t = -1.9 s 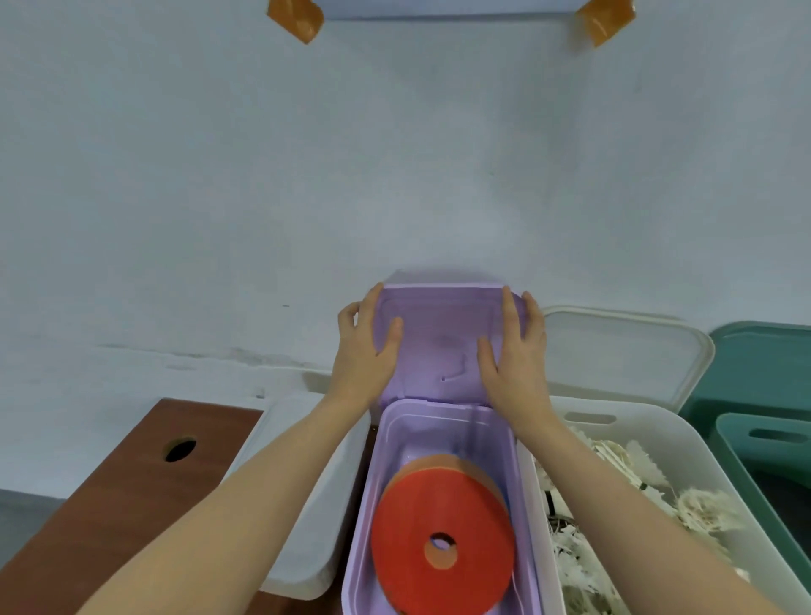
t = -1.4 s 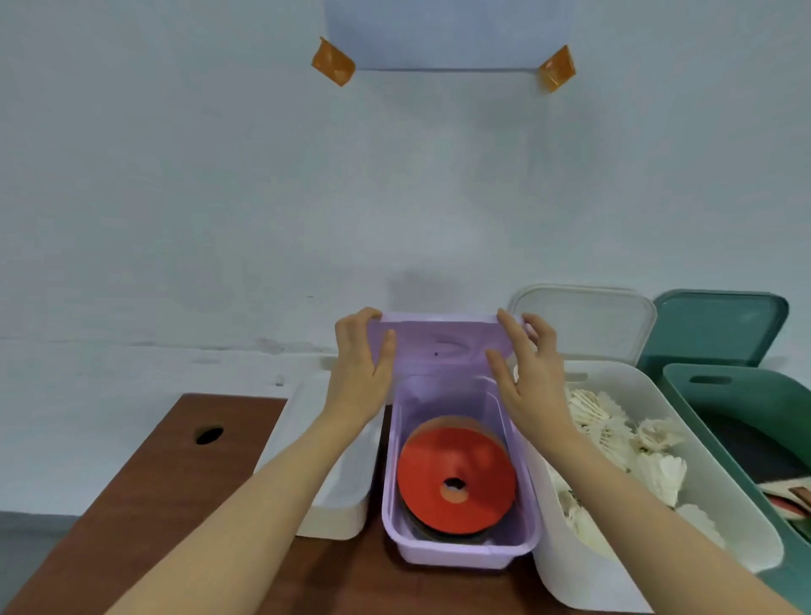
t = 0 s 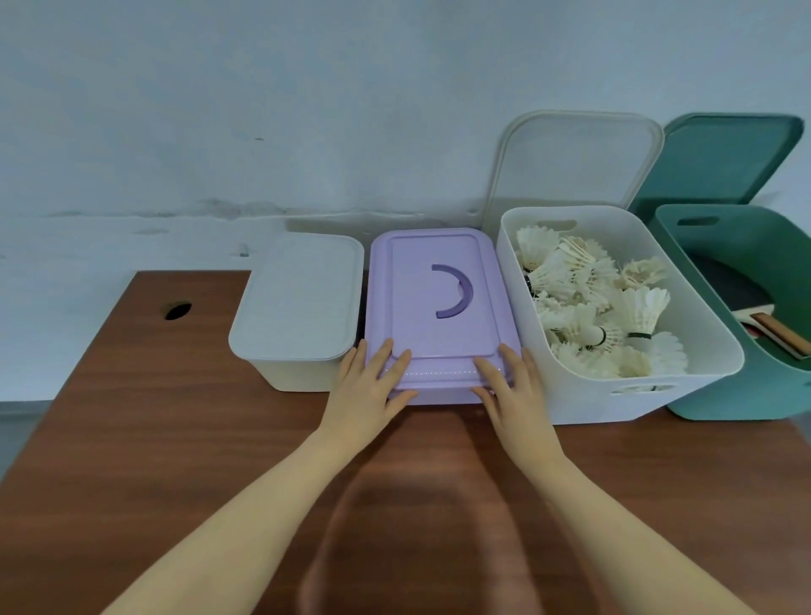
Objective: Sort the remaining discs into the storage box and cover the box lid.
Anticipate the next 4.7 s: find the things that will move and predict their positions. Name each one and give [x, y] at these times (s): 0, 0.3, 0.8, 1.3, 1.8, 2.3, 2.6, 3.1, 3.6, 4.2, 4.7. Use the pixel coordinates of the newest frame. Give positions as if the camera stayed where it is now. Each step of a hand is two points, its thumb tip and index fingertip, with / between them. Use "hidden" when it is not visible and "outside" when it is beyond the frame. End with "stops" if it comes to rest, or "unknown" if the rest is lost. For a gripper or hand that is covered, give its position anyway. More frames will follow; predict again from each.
large white lid: [566, 188] [566, 188] [566, 188] [566, 188] [566, 188] [566, 188] [566, 188] [559, 184] [552, 182] [584, 147] [607, 210]
left hand: [415, 381]/[402, 358] [409, 384]/[394, 362] [403, 399]/[394, 375] [414, 353]/[400, 314] [410, 345]/[396, 310] [456, 257]/[448, 229] [519, 190]/[509, 155] [554, 146]/[530, 105] [543, 150]/[526, 116] [569, 107]/[551, 54] [643, 207]/[581, 194]
right hand: [477, 381]/[479, 360] [475, 389]/[474, 365] [469, 394]/[475, 372] [459, 372]/[466, 340] [457, 362]/[463, 344] [529, 272]/[531, 247] [608, 186]/[617, 155] [621, 172]/[656, 122] [616, 160]/[654, 120] [676, 111]/[737, 38] [742, 222]/[734, 198]

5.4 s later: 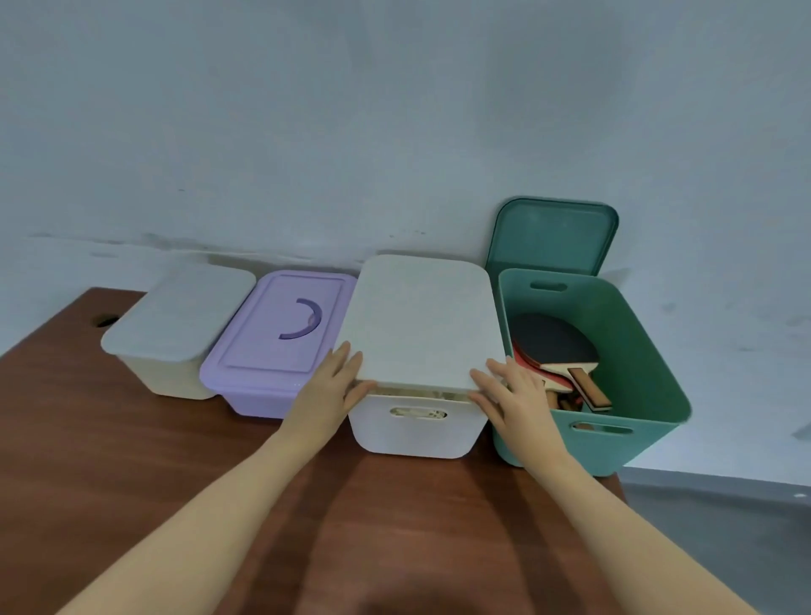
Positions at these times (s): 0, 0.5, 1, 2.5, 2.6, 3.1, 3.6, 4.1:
large white lid: [422, 320] [421, 302] [421, 327] stops
left hand: [366, 383]/[358, 348] [373, 364]/[362, 332] [376, 394]/[363, 361] [394, 362]/[382, 340] [392, 352]/[382, 326] [394, 292]/[384, 279] [397, 293]/[387, 272] [453, 265]/[448, 243]
right hand: [475, 386]/[477, 375] [477, 371]/[480, 352] [477, 408]/[478, 389] [460, 360]/[462, 349] [457, 346]/[459, 329] [448, 298]/[457, 282] [448, 297]/[458, 280] [506, 279]/[512, 258]

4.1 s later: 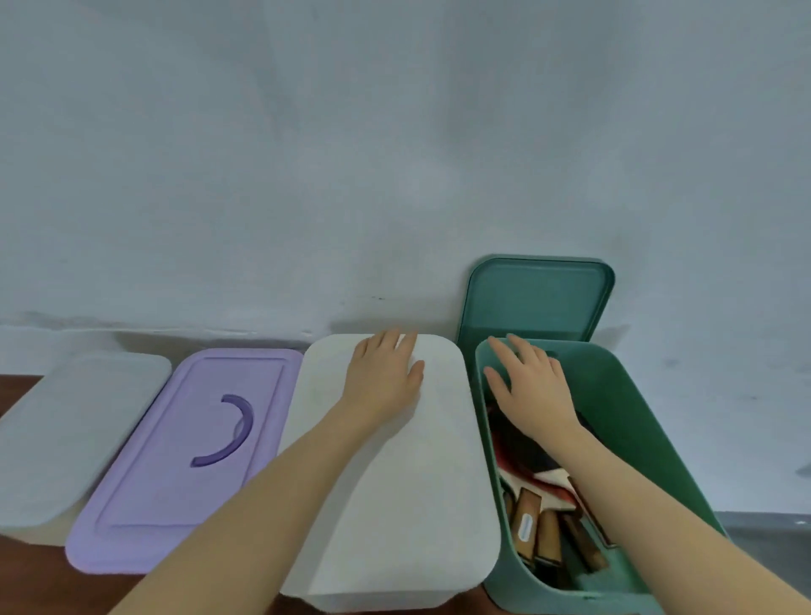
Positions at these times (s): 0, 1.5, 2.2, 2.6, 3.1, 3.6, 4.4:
green lid: [533, 311] [593, 296] [601, 435] [588, 447] stops
left hand: [419, 353]/[411, 320] [567, 287]/[533, 232] [571, 551]/[547, 485] [601, 601]/[543, 511] [585, 588]/[546, 522] [573, 574]/[557, 527] [579, 592]/[564, 550]
right hand: [488, 367]/[493, 335] [672, 307]/[742, 242] [725, 552]/[738, 511] [715, 594]/[717, 563] [726, 595]/[723, 572] [728, 589]/[733, 572] [729, 599]/[729, 586]

